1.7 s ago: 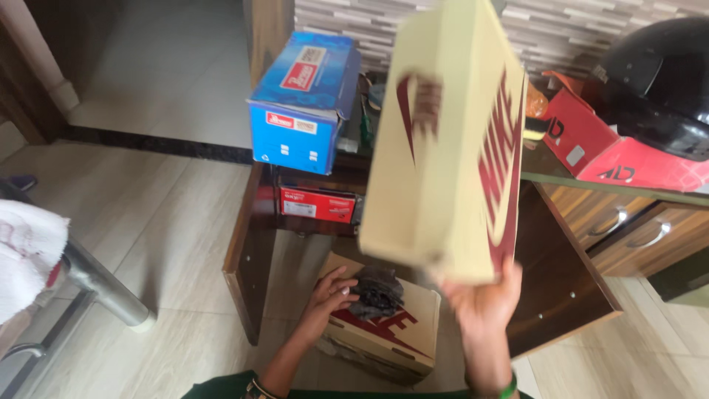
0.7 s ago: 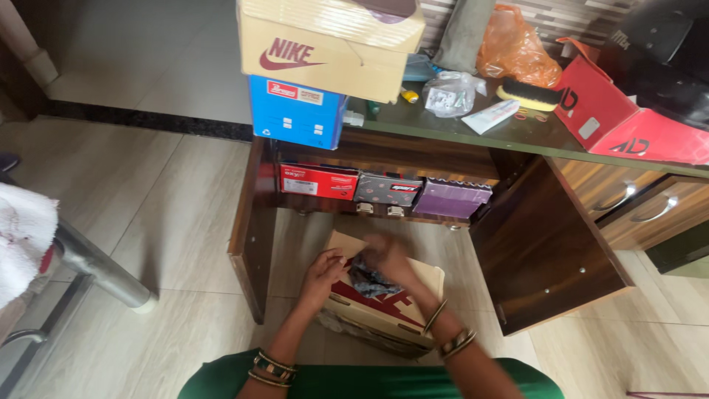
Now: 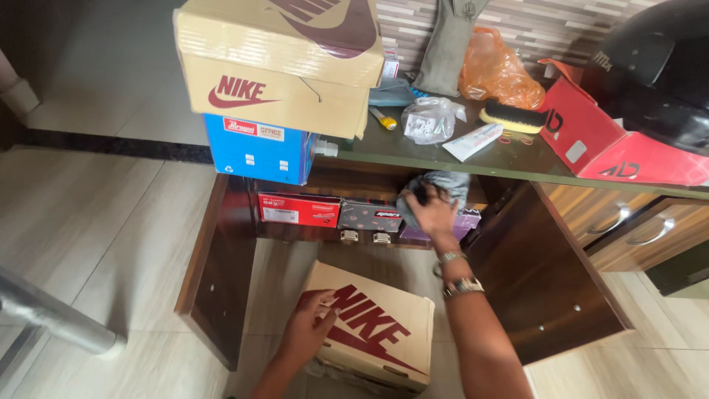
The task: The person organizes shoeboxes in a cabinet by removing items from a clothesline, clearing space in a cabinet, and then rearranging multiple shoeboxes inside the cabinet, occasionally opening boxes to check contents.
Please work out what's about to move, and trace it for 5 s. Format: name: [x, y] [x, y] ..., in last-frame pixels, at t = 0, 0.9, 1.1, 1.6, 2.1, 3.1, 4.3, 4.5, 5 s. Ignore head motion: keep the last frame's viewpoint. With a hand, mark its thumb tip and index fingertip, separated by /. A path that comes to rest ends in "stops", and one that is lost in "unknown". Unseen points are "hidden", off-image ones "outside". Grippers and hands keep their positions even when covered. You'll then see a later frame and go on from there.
grey patterned cloth: [434, 194] [454, 189] [450, 189] [341, 174] hidden hidden [389, 196] [432, 186] [401, 184]
left hand: [334, 313]/[332, 294] [327, 307]/[327, 286] [331, 297]/[329, 273] [332, 207]/[319, 190] [331, 198]/[314, 180] [327, 197]/[309, 197] [331, 214]/[317, 181] [339, 209]/[316, 180] [345, 214]/[317, 190]
right hand: [408, 195]/[427, 180] [425, 184]/[430, 176] [437, 178]/[430, 176] [332, 169]/[334, 163] [419, 146]/[427, 142] [446, 159]/[459, 149] [393, 193]/[396, 180] [430, 172]/[434, 171] [372, 155]/[375, 156]

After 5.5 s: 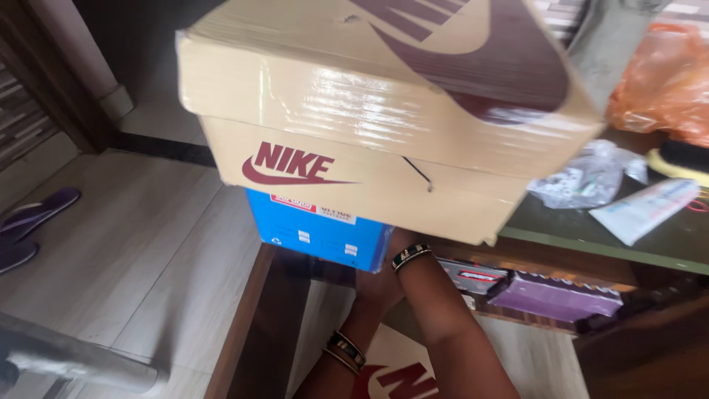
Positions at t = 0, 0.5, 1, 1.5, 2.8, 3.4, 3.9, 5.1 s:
grey patterned cloth: [451, 233] [407, 227] [576, 262] [420, 231] [480, 247] hidden hidden [560, 270]
left hand: [418, 263]/[403, 241] [384, 309]/[379, 268] [390, 381]/[382, 320] outside/[374, 322] outside/[387, 342] [395, 379]/[378, 332] [407, 374]/[386, 336] outside/[424, 352]
right hand: [365, 198]/[368, 196] [406, 215]/[409, 213] [568, 251]/[577, 235] [403, 234]/[412, 228] [478, 250]/[481, 232] [371, 202]/[376, 192] [497, 176]/[505, 170] [553, 255]/[569, 243]

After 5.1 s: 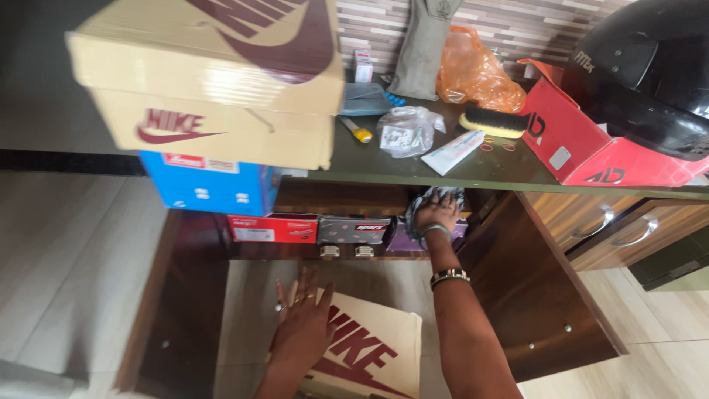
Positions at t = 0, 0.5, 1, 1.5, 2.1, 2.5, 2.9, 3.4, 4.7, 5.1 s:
grey patterned cloth: [432, 211] [269, 227] [363, 206] [355, 198] [312, 202] [281, 205] [218, 294] outside [415, 315] [446, 346]
left hand: [331, 328]/[330, 281] [314, 327]/[306, 285] [315, 326]/[304, 284] [328, 309]/[317, 258] [303, 299]/[284, 256] [306, 286]/[284, 248] [181, 315]/[74, 309] [114, 362]/[82, 348] [313, 338]/[289, 301] [296, 337]/[277, 342]
right hand: [425, 200]/[436, 190] [274, 216]/[275, 214] [376, 200]/[380, 184] [354, 186]/[371, 177] [245, 198]/[254, 193] [279, 202]/[289, 203] [277, 247]/[265, 242] [144, 302]/[111, 287] [431, 285]/[432, 281] [410, 325]/[423, 325]

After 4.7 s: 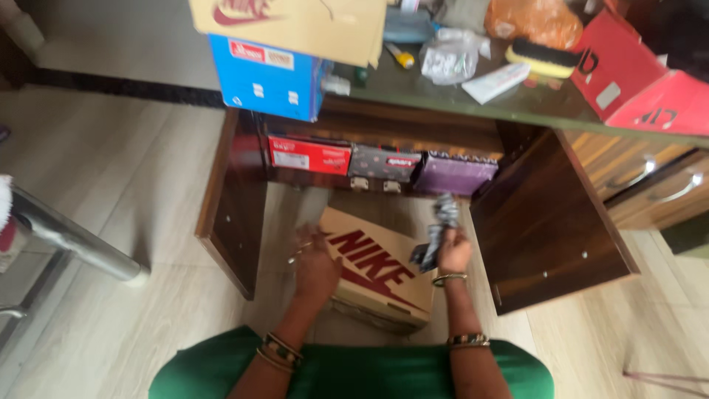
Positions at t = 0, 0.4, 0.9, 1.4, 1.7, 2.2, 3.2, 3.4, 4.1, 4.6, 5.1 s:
tan Nike shoebox with sneakers: [374, 268] [368, 269] [371, 270] [372, 270] [372, 269] [368, 272] [362, 259] [357, 255] [356, 255] [358, 256] [361, 249]
grey patterned cloth: [436, 233] [462, 266] stops
left hand: [341, 256]/[322, 222] [323, 261]/[305, 265] [301, 227]/[304, 217] [314, 233]/[312, 212] [314, 236]/[310, 212] [302, 239]/[294, 246] [305, 249]/[303, 257] [299, 243]/[290, 246] [311, 252]/[292, 262] [337, 268]/[316, 272] [350, 281]/[326, 280]
right hand: [451, 229]/[451, 227] [426, 265]/[437, 268] [445, 255]/[438, 255] [453, 252]/[450, 250] [455, 252]/[451, 249] [436, 279]/[433, 272] [414, 285]/[412, 282] [403, 286]/[405, 282] [396, 290]/[410, 280] [394, 292]/[403, 283] [445, 251]/[440, 246]

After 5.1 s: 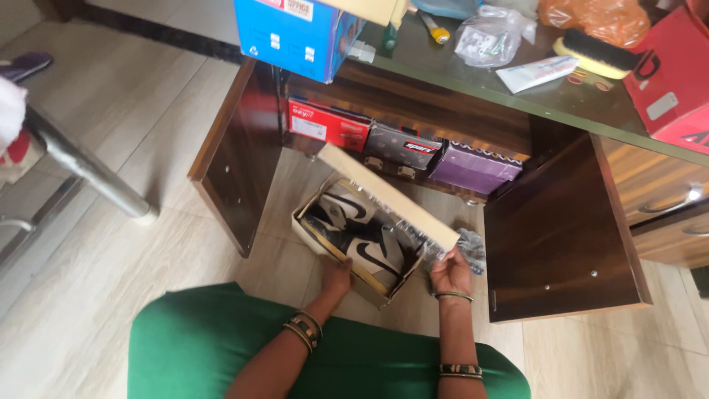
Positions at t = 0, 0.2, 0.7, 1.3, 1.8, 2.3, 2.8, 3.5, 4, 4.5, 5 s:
tan Nike shoebox with sneakers: [366, 227] [368, 217] [348, 220] [350, 225] [350, 220] [346, 219] [340, 221] [328, 228] [334, 230] stops
left hand: [350, 257]/[327, 252] [335, 259]/[334, 256] [292, 251]/[281, 235] [327, 248]/[314, 226] [370, 259]/[355, 230] [402, 211]/[399, 213] [387, 217]/[387, 214] [351, 239]/[345, 232] [311, 211]/[303, 214] [310, 208]/[283, 205] [305, 213]/[291, 210]
right hand: [453, 243]/[449, 237] [464, 245]/[461, 227] [406, 226]/[407, 214] [397, 235]/[397, 226] [396, 241]/[397, 232] [393, 245]/[392, 235] [379, 267]/[377, 253] [368, 273]/[384, 238] [341, 285]/[331, 268] [333, 294]/[324, 280] [314, 308]/[314, 288]

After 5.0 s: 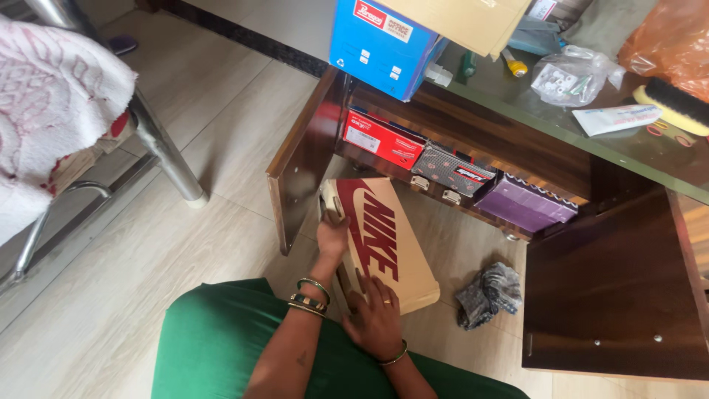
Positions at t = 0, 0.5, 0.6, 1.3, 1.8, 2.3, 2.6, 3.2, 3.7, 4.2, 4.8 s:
tan Nike shoebox with sneakers: [379, 244] [375, 245] [376, 244] [375, 251] [400, 257] [398, 266] [395, 262] [396, 266] [398, 265] [396, 263] [394, 284]
left hand: [348, 219]/[334, 214] [338, 223]/[319, 220] [338, 223]/[321, 219] [351, 238]/[327, 236] [369, 252]/[357, 244] [374, 223]/[362, 221] [368, 219]/[361, 214] [378, 196]/[369, 191] [373, 194]/[369, 190] [373, 233]/[349, 223] [362, 273]/[364, 272]
right hand: [349, 315]/[353, 296] [342, 304]/[342, 285] [343, 308]/[343, 290] [415, 280]/[421, 294] [423, 279]/[430, 280] [427, 278]/[428, 276] [427, 264]/[431, 260] [427, 268]/[435, 255] [423, 263]/[440, 253] [422, 277]/[422, 268] [423, 310]/[428, 281]

